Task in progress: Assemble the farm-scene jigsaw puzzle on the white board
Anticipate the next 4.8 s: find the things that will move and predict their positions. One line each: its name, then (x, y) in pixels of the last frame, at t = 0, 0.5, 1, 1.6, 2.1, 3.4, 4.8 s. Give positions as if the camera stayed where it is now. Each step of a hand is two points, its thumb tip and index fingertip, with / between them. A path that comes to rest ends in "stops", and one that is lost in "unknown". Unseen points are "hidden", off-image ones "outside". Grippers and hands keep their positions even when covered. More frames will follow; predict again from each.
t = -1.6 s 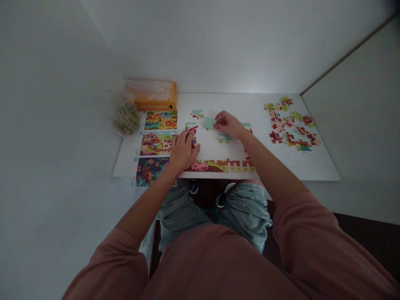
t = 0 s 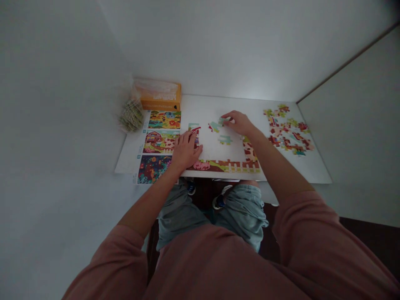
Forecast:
right hand: (227, 124)/(225, 119) (241, 129)/(240, 119) (258, 143)/(255, 136) (258, 143)/(256, 135) (257, 145)/(255, 136) (257, 145)/(256, 134) (256, 145)/(252, 137)

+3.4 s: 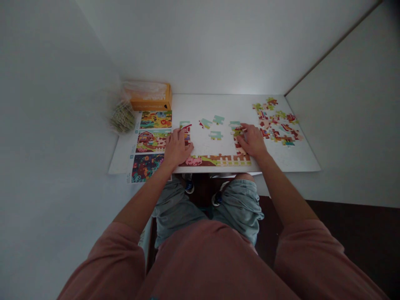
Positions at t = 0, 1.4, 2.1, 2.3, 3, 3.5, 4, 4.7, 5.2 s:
left hand: (191, 145)/(189, 131) (191, 145)/(190, 132) (197, 144)/(197, 130) (200, 143)/(199, 129) (204, 142)/(203, 130) (205, 142)/(205, 130) stops
right hand: (243, 137)/(242, 127) (243, 138)/(239, 130) (248, 136)/(243, 129) (254, 132)/(252, 126) (268, 139)/(274, 129) (271, 138)/(278, 127) (300, 121)/(306, 115) (311, 131)/(315, 126) (293, 123)/(301, 124)

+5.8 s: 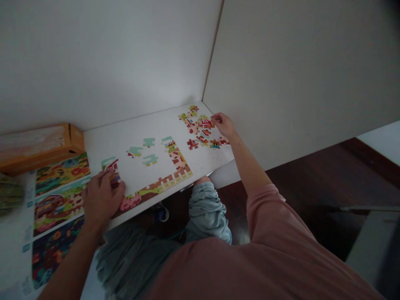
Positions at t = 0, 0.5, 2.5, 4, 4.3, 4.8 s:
red barn roof puzzle piece: hidden hidden (177, 149) (125, 160) stops
red and green patterned puzzle piece: (214, 121) (215, 131) stops
left hand: (125, 185)/(120, 171) (129, 185)/(122, 171) (113, 193)/(108, 179) (112, 199)/(102, 183) stops
right hand: (216, 121)/(214, 119) (227, 146)/(225, 140) (174, 151)/(173, 146) (113, 172)/(111, 165) (111, 172)/(108, 167) (123, 162)/(122, 151)

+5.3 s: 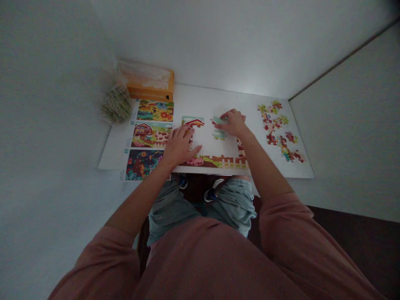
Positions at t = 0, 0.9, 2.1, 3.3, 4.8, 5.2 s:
mint green sky puzzle piece: (230, 117) (230, 117) (232, 118) (258, 134) (256, 133) (251, 131)
mint puzzle piece with red tip: (218, 121) (208, 122) (213, 122) stops
mint puzzle piece with white cloud: (219, 135) (219, 135) (219, 135) (219, 135) (224, 124) (223, 123)
right hand: (219, 126)/(224, 119) (213, 127)/(210, 123) (237, 121)/(237, 113) (259, 139)/(259, 130) (228, 135)/(224, 127) (246, 135)/(247, 125)

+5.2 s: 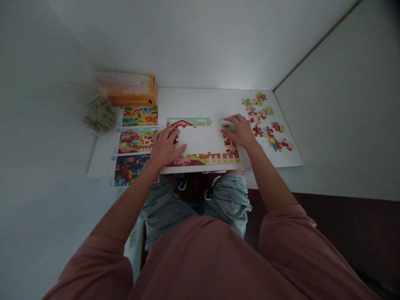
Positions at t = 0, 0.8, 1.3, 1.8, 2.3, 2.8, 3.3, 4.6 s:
mint green sky puzzle piece: (229, 126) (223, 123) (217, 121) (217, 120) stops
left hand: (184, 146)/(183, 132) (186, 147)/(185, 131) (185, 146)/(185, 131) (186, 146)/(185, 131) (186, 146)/(186, 131) (187, 146)/(186, 131) (187, 145)/(186, 131) (217, 126)/(216, 116)
right hand: (226, 131)/(226, 120) (231, 129)/(229, 120) (224, 125)/(222, 117) (223, 125)/(220, 116) (224, 134)/(222, 122) (222, 123)/(219, 116) (221, 124)/(221, 116) (231, 126)/(228, 118)

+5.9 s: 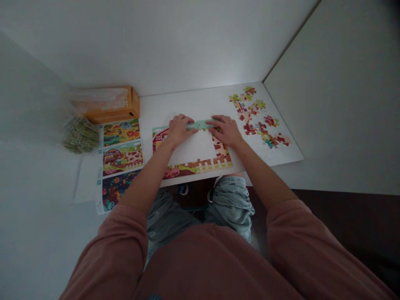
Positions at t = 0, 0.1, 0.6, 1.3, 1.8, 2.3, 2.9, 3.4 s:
mint green sky puzzle piece: (202, 125) (202, 125) (205, 126) (205, 126) (205, 126) (201, 129) (197, 133) (197, 133)
mint puzzle piece with red tip: (178, 130) (178, 130) (178, 130) (178, 130) (178, 130) (175, 137) (171, 141) (171, 141)
mint puzzle piece with white cloud: (193, 126) (193, 126) (195, 127) (193, 127) (193, 127) (188, 132) (183, 137) (183, 137)
red barn roof puzzle piece: (168, 132) (168, 132) (168, 132) (168, 132) (168, 132) (165, 140) (160, 143) (160, 143)
partly assembled farm puzzle border: (194, 167) (194, 167) (194, 167) (194, 167) (193, 170) (190, 173) (188, 176) (188, 176)
left hand: (196, 130)/(194, 123) (197, 131)/(195, 123) (198, 130)/(201, 123) (194, 129)/(192, 118) (159, 201)/(162, 183) (163, 210)/(164, 191) (149, 199)/(148, 180) (153, 191)/(152, 174)
right hand: (214, 130)/(211, 123) (214, 130)/(211, 123) (215, 130)/(213, 123) (219, 125)/(215, 119) (229, 149)/(223, 137) (229, 178)/(225, 164) (229, 170)/(227, 155) (227, 169)/(226, 155)

